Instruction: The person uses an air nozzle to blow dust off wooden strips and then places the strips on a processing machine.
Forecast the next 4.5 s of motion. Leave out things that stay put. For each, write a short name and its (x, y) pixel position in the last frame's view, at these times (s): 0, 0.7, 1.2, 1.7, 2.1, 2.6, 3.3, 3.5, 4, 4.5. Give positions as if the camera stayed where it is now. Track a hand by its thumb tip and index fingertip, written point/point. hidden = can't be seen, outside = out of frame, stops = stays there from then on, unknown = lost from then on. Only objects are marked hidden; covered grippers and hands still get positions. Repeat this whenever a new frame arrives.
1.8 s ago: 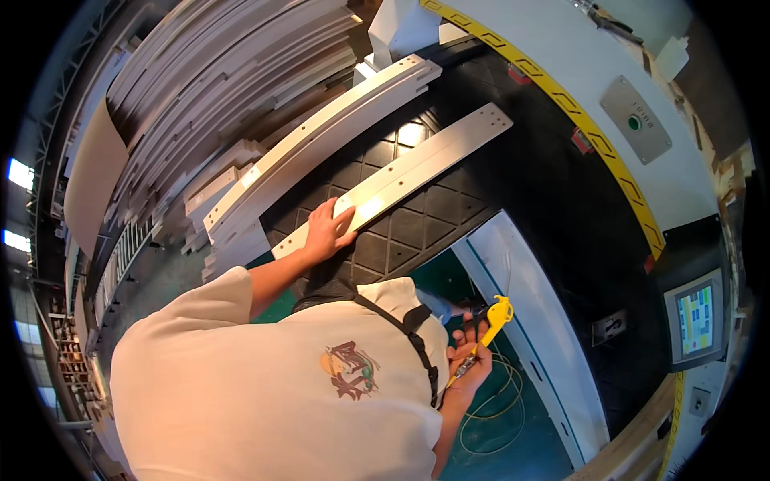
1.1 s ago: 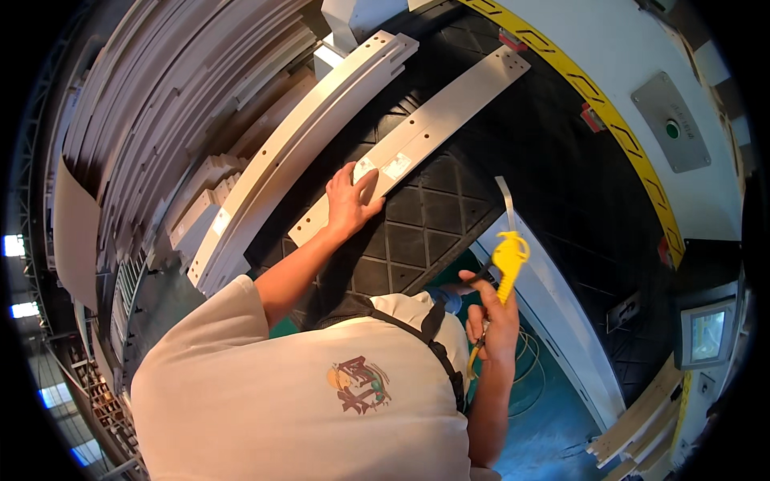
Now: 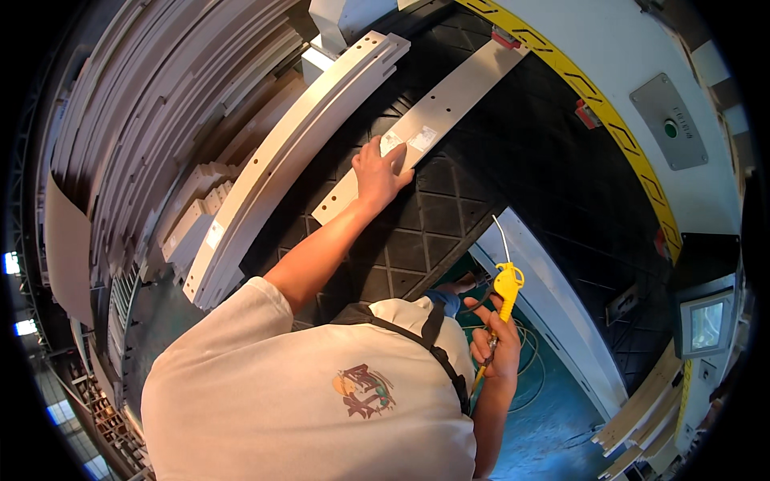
yellow air blow gun: (508, 285) (533, 283) (540, 284) (565, 278) (649, 237) (631, 227) (478, 310) (478, 320) (523, 356) (566, 356)
pair of drilled wooden strips with labels: (417, 132) (411, 124) (414, 126) (414, 126) (416, 125) (411, 120) (408, 121) (399, 123) (396, 117) (424, 94)
left hand: (411, 173)/(402, 145) (400, 164)/(394, 137) (404, 168)/(397, 140) (405, 168)/(397, 139) (403, 168)/(398, 141) (396, 162)/(392, 136) (395, 155)/(392, 132) (389, 152)/(381, 125) (387, 147)/(376, 120) (427, 114)/(413, 88)
right hand: (496, 313)/(491, 292) (522, 311)/(517, 288) (527, 315)/(524, 291) (545, 314)/(545, 283) (609, 269)/(626, 234) (586, 263)/(606, 226) (469, 341)/(470, 322) (468, 351)/(469, 332) (510, 377)/(509, 365) (546, 367)/(540, 367)

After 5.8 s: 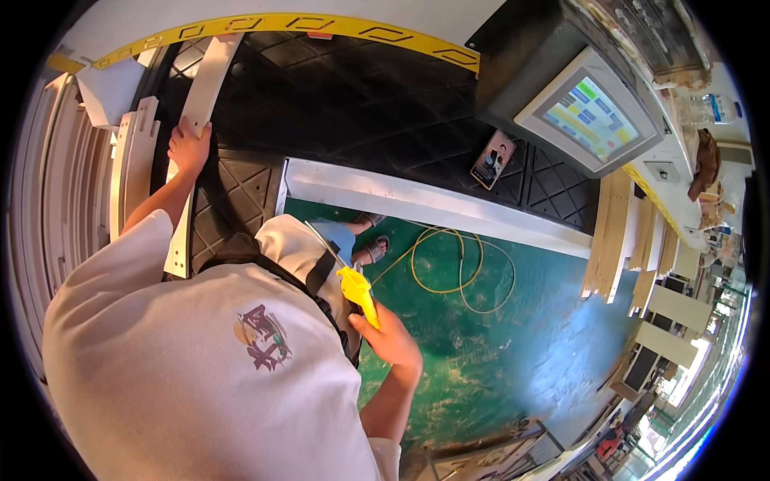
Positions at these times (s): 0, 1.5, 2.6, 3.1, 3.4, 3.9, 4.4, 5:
yellow air blow gun: (356, 287) (346, 280) (347, 274) (350, 275) (351, 276) (351, 277) (434, 290) (411, 361)
right hand: (352, 315)/(356, 294) (345, 306)/(350, 290) (347, 301)/(352, 285) (349, 301)/(354, 284) (349, 302)/(355, 285) (350, 302)/(355, 288) (411, 311)/(416, 303) (388, 371)/(393, 353)

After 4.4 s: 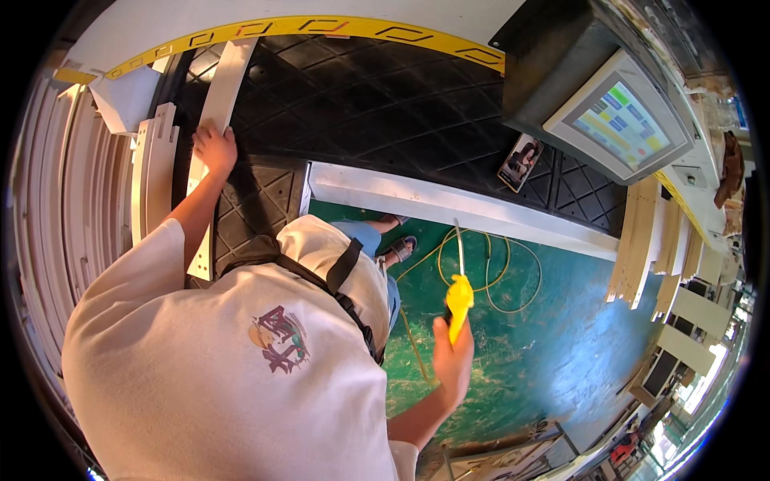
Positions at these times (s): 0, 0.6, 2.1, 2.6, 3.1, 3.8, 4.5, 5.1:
yellow air blow gun: (458, 298) (433, 366) (440, 345) (413, 247) (390, 141) (401, 100) (472, 344) (440, 354)
pair of drilled wooden strips with labels: (217, 114) (222, 115) (222, 115) (219, 107) (270, 148) (274, 150) (332, 223) (255, 180)
left hand: (238, 126)/(218, 115) (511, 161)/(501, 144) (482, 138)/(481, 136) (238, 104)/(211, 96) (301, 173)/(275, 143) (306, 174)/(284, 143) (342, 221)/(379, 184) (279, 173)/(269, 143)
right hand: (434, 319)/(440, 310) (409, 376)/(415, 357) (448, 360)/(421, 333) (423, 263)/(406, 274) (388, 154)/(400, 172) (397, 108)/(411, 128) (466, 356)/(455, 336) (442, 367)/(422, 344)

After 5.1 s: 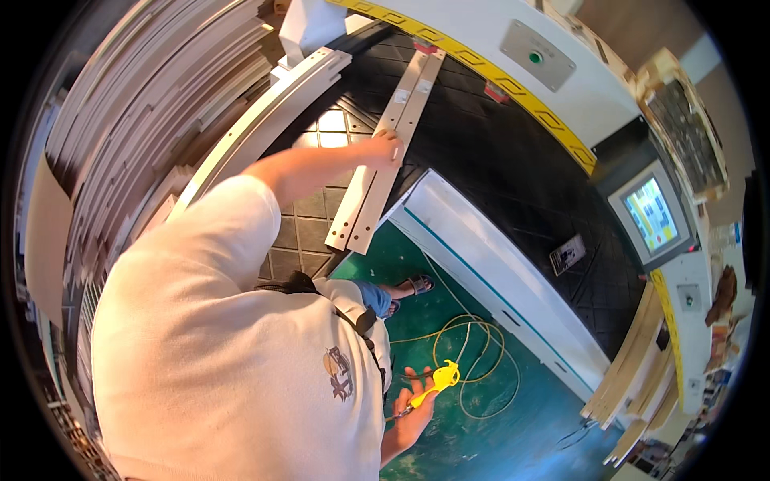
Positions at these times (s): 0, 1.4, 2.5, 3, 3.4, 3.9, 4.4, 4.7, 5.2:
yellow air blow gun: (444, 378) (473, 264) hidden (474, 259) (472, 254) (468, 254) (475, 250) (473, 247) (471, 242)
pair of drilled wooden strips with labels: (390, 144) (327, 138) hidden (333, 135) (345, 117) (347, 110) stops
left hand: (388, 163)/(394, 138) (327, 171)/(326, 145) unknown
right hand: (444, 388)/(427, 365) (469, 274)/(454, 265) unknown

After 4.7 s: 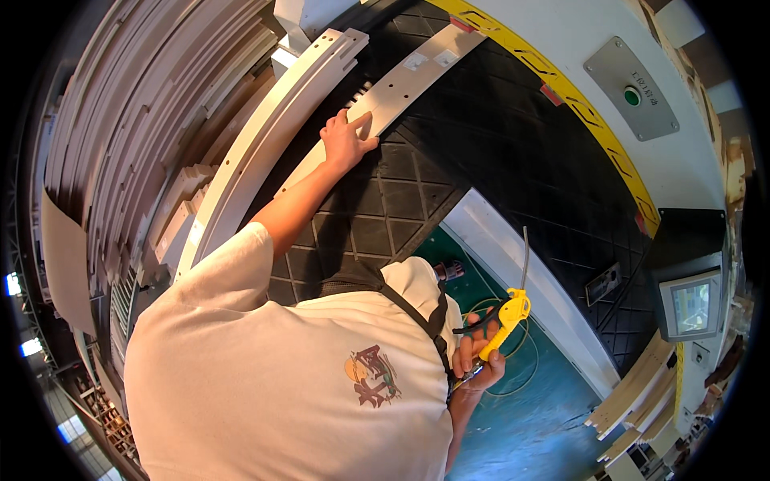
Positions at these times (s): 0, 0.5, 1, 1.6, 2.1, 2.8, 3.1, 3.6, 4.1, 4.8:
yellow air blow gun: (514, 310) (512, 307) (513, 307) (514, 308) (512, 307) (510, 286) (521, 268) (499, 270) (532, 254) (551, 235)
right hand: (499, 352)/(491, 305) (499, 348)/(489, 303) (499, 347)/(488, 303) (499, 348)/(490, 304) (499, 348)/(490, 302) (495, 331)/(486, 286) (500, 322)/(491, 269) (482, 323)/(472, 275) (501, 309)/(504, 256) (520, 292)/(520, 238)

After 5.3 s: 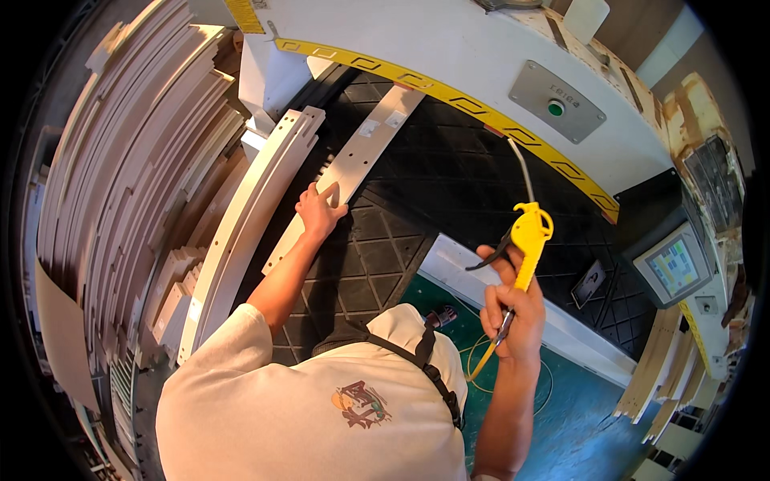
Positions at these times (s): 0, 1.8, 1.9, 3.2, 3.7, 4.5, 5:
yellow air blow gun: (531, 231) (473, 304) (471, 304) (389, 323) (385, 324) (484, 346) (470, 360)
pair of drilled wooden strips with labels: (340, 178) (342, 165) (342, 166) (338, 171) (339, 169) (344, 165) (347, 162)
left hand: (343, 208)/(336, 183) (366, 161)/(349, 139) (366, 160)/(350, 138) (291, 269)/(268, 250) (291, 270)/(268, 250) (348, 187)/(326, 166) (353, 180)/(332, 160)
right hand: (504, 289)/(503, 243) (471, 325)/(461, 332) (471, 325)/(461, 332) (399, 344)/(400, 333) (396, 343)/(396, 334) (475, 368)/(474, 354) (461, 380)/(455, 372)

